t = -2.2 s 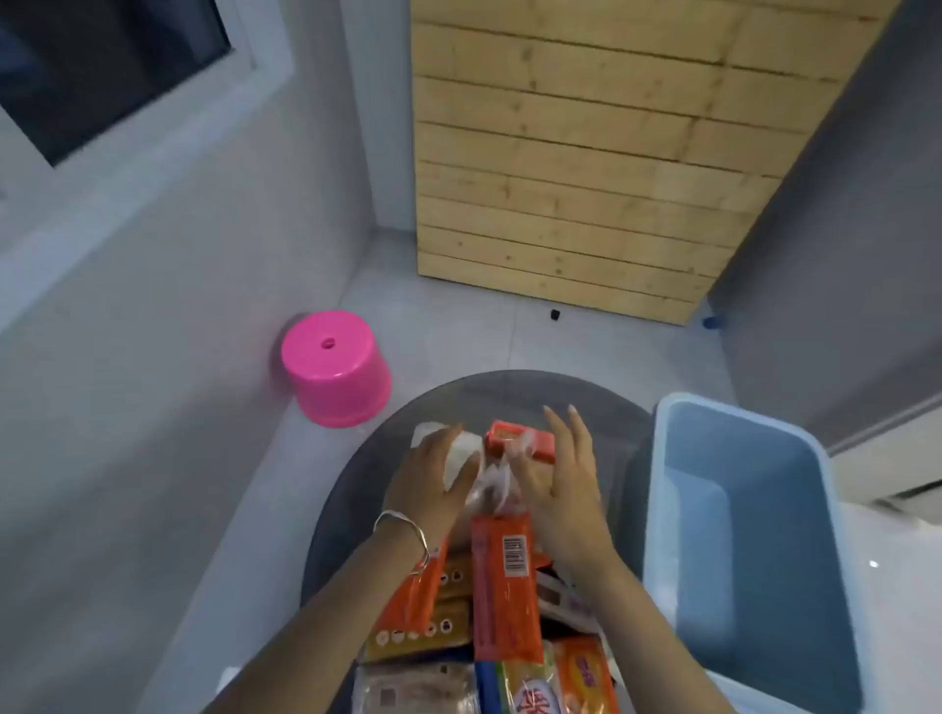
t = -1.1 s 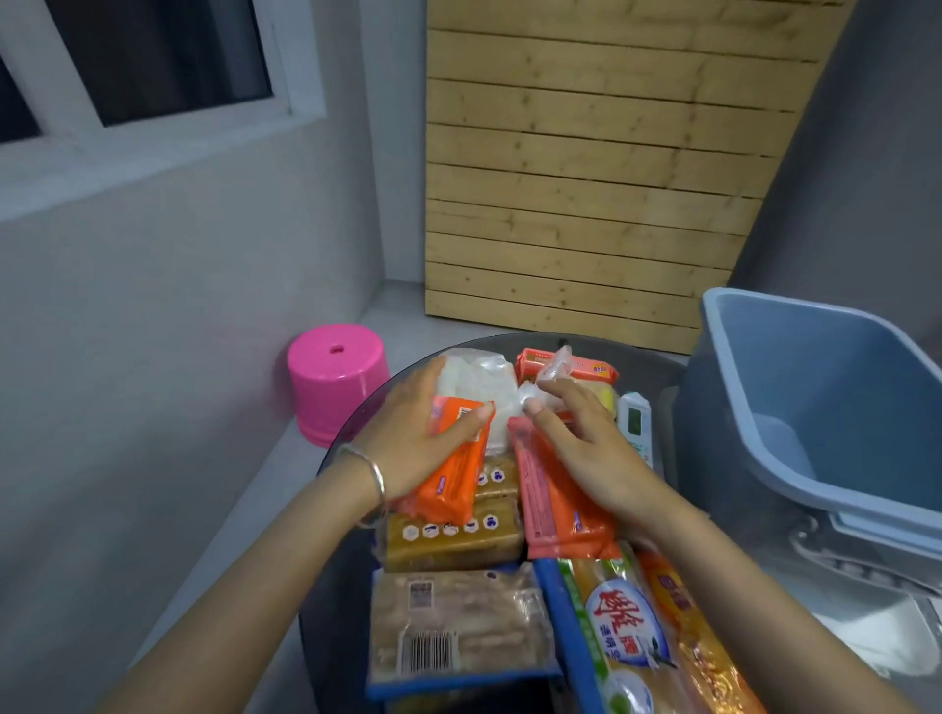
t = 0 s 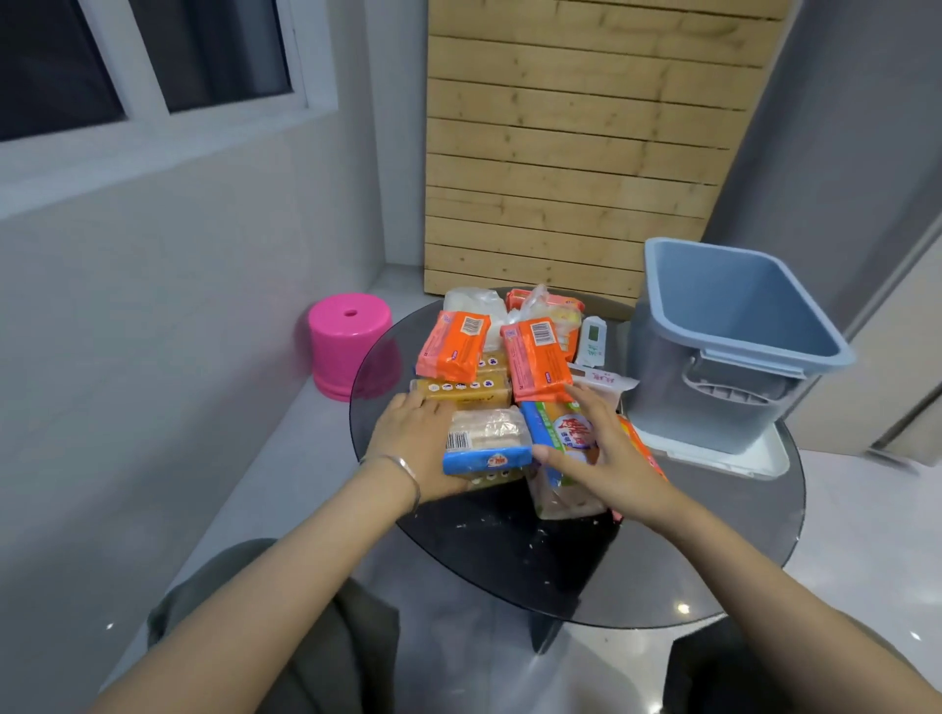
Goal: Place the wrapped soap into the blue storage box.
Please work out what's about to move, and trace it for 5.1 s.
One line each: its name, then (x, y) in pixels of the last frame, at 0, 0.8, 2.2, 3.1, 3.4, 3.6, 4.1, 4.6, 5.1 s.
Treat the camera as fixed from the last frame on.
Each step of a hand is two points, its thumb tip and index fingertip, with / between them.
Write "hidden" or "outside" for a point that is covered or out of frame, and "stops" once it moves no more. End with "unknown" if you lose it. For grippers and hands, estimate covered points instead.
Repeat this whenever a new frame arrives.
yellow soap pack in blue-green wrapper: (487, 445) (526, 307) (577, 248) (658, 223) (745, 237) (747, 272) (749, 327) (674, 352) (672, 353)
left hand: (481, 476)/(457, 407) (543, 346)/(563, 339) (553, 175)/(604, 232) (678, 191)/(669, 215) (654, 198)/(655, 240) (675, 275)/(669, 294) (672, 321)/(675, 318) (684, 294)/(681, 300) (686, 295)/(683, 299)
right hand: (537, 449)/(560, 378) (551, 334)/(525, 310) (595, 263)/(589, 215) (666, 224)/(665, 203) (737, 232)/(710, 237) (736, 259)/(715, 273) (737, 307)/(717, 325) (659, 326)/(657, 357) (666, 339)/(671, 365)

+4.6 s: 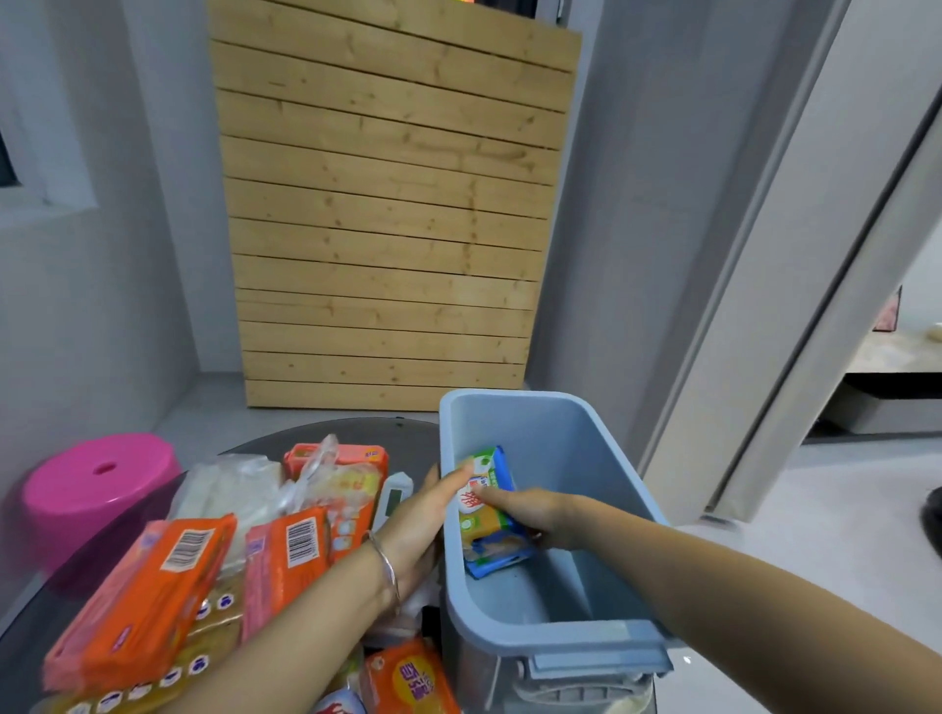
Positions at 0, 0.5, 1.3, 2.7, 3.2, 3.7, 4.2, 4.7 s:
tan soap pack in clear and blue wrapper: (341, 698) (341, 698) (341, 698) (317, 675) (478, 479) (555, 470) (543, 497) (535, 512)
left hand: (478, 465)/(483, 461) (479, 467)/(484, 459) (458, 476)/(450, 462) outside/(227, 642) (445, 462)/(455, 480) (481, 458)/(462, 410) (472, 482)/(446, 417) (472, 480)/(445, 420)
right hand: (469, 485)/(478, 515) (480, 500)/(491, 528) (494, 441)/(488, 464) outside (444, 542)/(485, 459) (539, 473)/(583, 425) (520, 503)/(557, 458) (531, 459)/(536, 554)

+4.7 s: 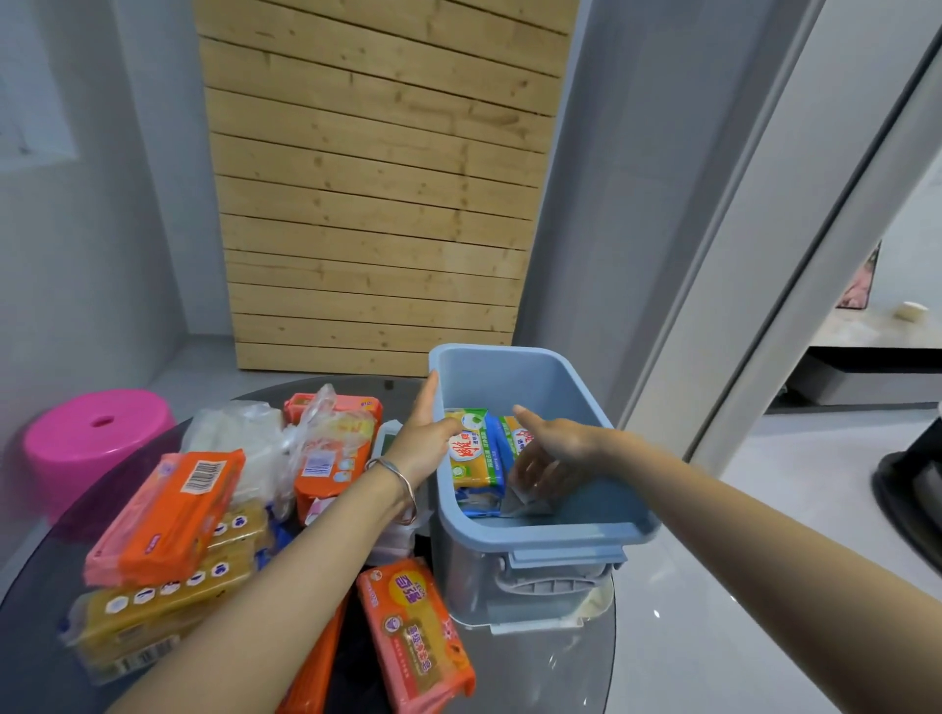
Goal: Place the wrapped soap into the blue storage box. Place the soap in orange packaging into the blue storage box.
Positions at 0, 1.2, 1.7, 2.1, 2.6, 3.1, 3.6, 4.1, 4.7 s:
yellow soap pack in blue-green wrapper: (169, 596) (169, 596) (182, 619) (179, 641) (266, 560) (219, 440) (381, 430) (539, 429) (493, 491)
left hand: (460, 423)/(437, 370) (157, 566)/(141, 541) (178, 664)/(173, 563) (156, 638)/(181, 639) (247, 515)/(268, 524) (199, 316)/(293, 382) (387, 362)/(377, 348) (451, 415)/(457, 427) (453, 428)/(472, 435)
right hand: (515, 406)/(516, 488) (206, 511)/(220, 519) (209, 647)/(248, 543) (197, 630)/(252, 569) (252, 527)/(301, 489) (218, 508)/(208, 373) (346, 414)/(340, 407) (520, 407)/(501, 422) (465, 491)/(472, 509)

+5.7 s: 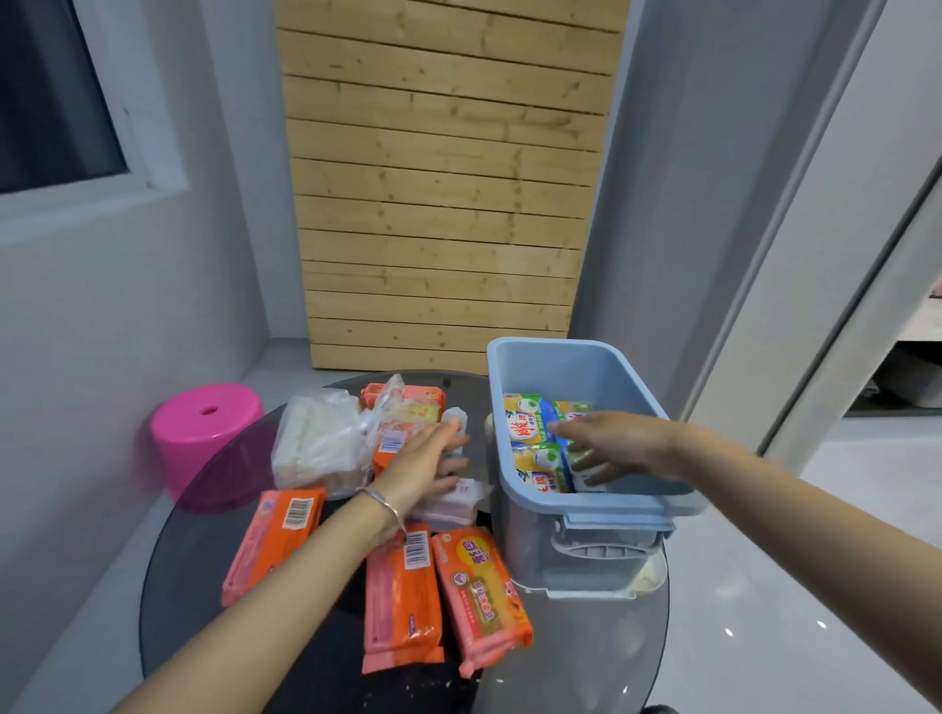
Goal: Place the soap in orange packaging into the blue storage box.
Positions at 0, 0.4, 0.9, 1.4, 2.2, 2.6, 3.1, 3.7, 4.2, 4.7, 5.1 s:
orange Tide soap pack: (402, 433) (402, 433) (402, 433) (401, 445) (397, 450) (369, 402) (519, 393) (622, 415) (605, 477) (603, 482) (596, 477)
orange wrapped soap bar: (274, 542) (274, 542) (282, 551) (292, 552) stops
left hand: (457, 418)/(468, 421) (291, 475)/(269, 461) (325, 560)/(278, 524) (369, 411)/(400, 454) (356, 401)/(397, 435) (371, 377)/(398, 391) (479, 362)/(523, 393) (530, 412)/(496, 368) (522, 422)/(506, 386) (521, 422)/(512, 397) (491, 408)/(481, 405)
right hand: (542, 426)/(542, 443) (436, 406)/(430, 404) (386, 545)/(394, 523) (406, 425)/(396, 443) (370, 441)/(429, 416) (364, 400)/(387, 363) (532, 337)/(519, 352) (616, 367)/(592, 351) (580, 449)/(584, 453) (547, 428)/(568, 478) (544, 389)/(545, 439)

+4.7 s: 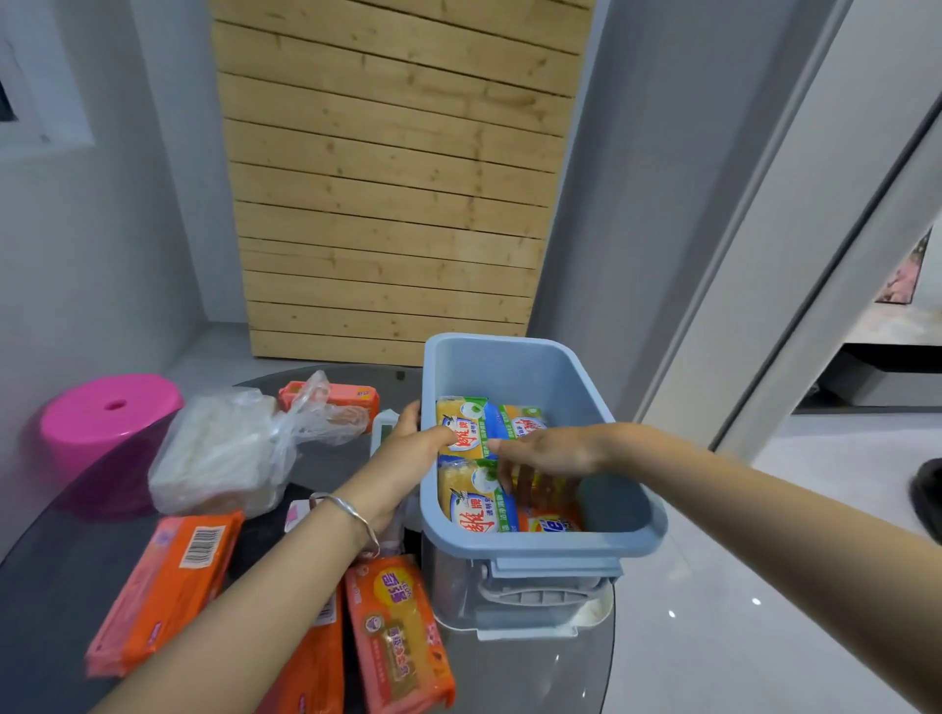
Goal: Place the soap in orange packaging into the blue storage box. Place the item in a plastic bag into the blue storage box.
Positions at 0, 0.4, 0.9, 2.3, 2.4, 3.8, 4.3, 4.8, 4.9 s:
orange wrapped soap bar: (166, 592) (166, 592) (166, 589) (201, 496) (245, 470) hidden hidden hidden hidden
orange wrapped soap bar: (312, 660) (312, 660) (302, 662) (335, 475) (363, 459) (471, 413) (443, 439) stops
orange wrapped soap bar: (397, 633) (397, 633) (397, 633) (397, 633) (397, 633) (397, 633) (397, 633) (378, 638) (373, 633)
left hand: (456, 432)/(449, 402) (418, 419)/(411, 412) (224, 600)/(187, 533) (270, 469)/(314, 439) (316, 447)/(355, 419) (451, 391)/(454, 388) (321, 430)/(331, 428) (302, 560)/(324, 591) (310, 593)/(325, 629)
right hand: (486, 439)/(509, 495) (479, 398)/(479, 457) (253, 593)/(267, 589) (321, 413)/(313, 411) (356, 400)/(347, 391) (459, 395)/(460, 403) (386, 386)/(372, 368) (333, 684)/(361, 575) (345, 700)/(360, 572)

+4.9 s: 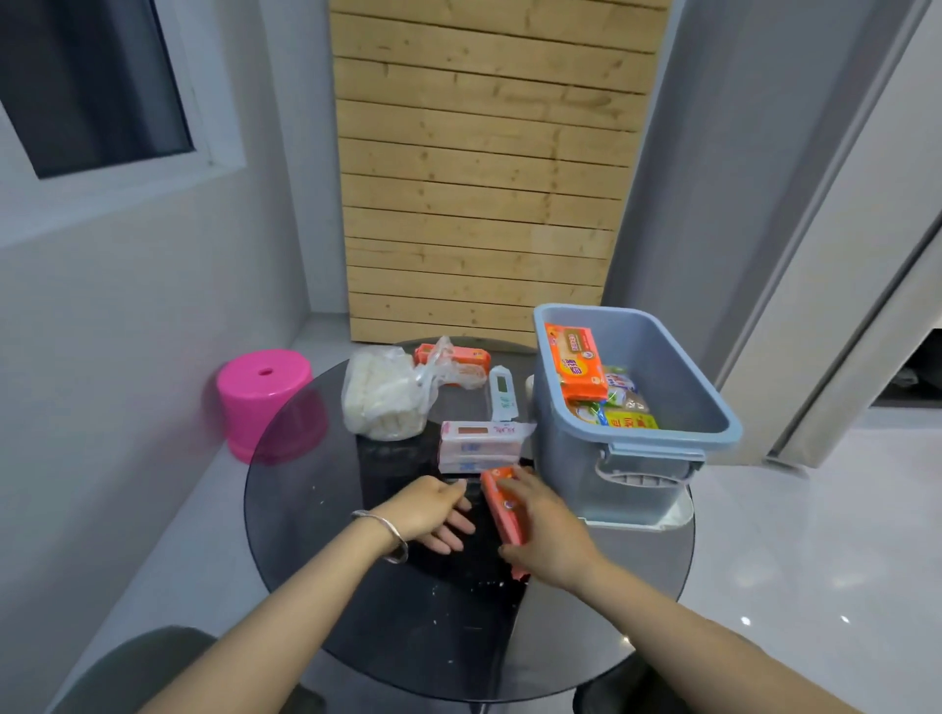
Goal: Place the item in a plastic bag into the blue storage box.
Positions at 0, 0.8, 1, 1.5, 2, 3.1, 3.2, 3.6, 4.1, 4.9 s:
orange wrapped soap bar: (506, 515) (405, 367) (392, 345) (403, 346) (423, 309) (631, 411) (630, 409) (628, 414) (624, 394) (624, 394)
orange wrapped soap bar: (453, 356) (453, 356) (453, 356) (456, 353) (454, 244) (625, 363) (624, 361) (629, 369) (620, 352) (620, 351)
left hand: (466, 479)/(472, 510) (395, 346)/(396, 353) (380, 324)/(387, 335) (389, 321)/(402, 329) (405, 267)/(431, 285) (606, 388)/(581, 345) (593, 396)/(577, 347) (585, 396)/(576, 347) (584, 385)/(578, 330) (371, 368)/(348, 370)
right hand: (496, 547)/(498, 470) (432, 339)/(452, 320) (454, 319)/(466, 309) (455, 363)/(460, 364) (463, 247)/(468, 265) (611, 354)/(609, 380) (614, 355)/(611, 381) (629, 413)/(618, 333) (609, 385)/(626, 329) (410, 353)/(433, 364)

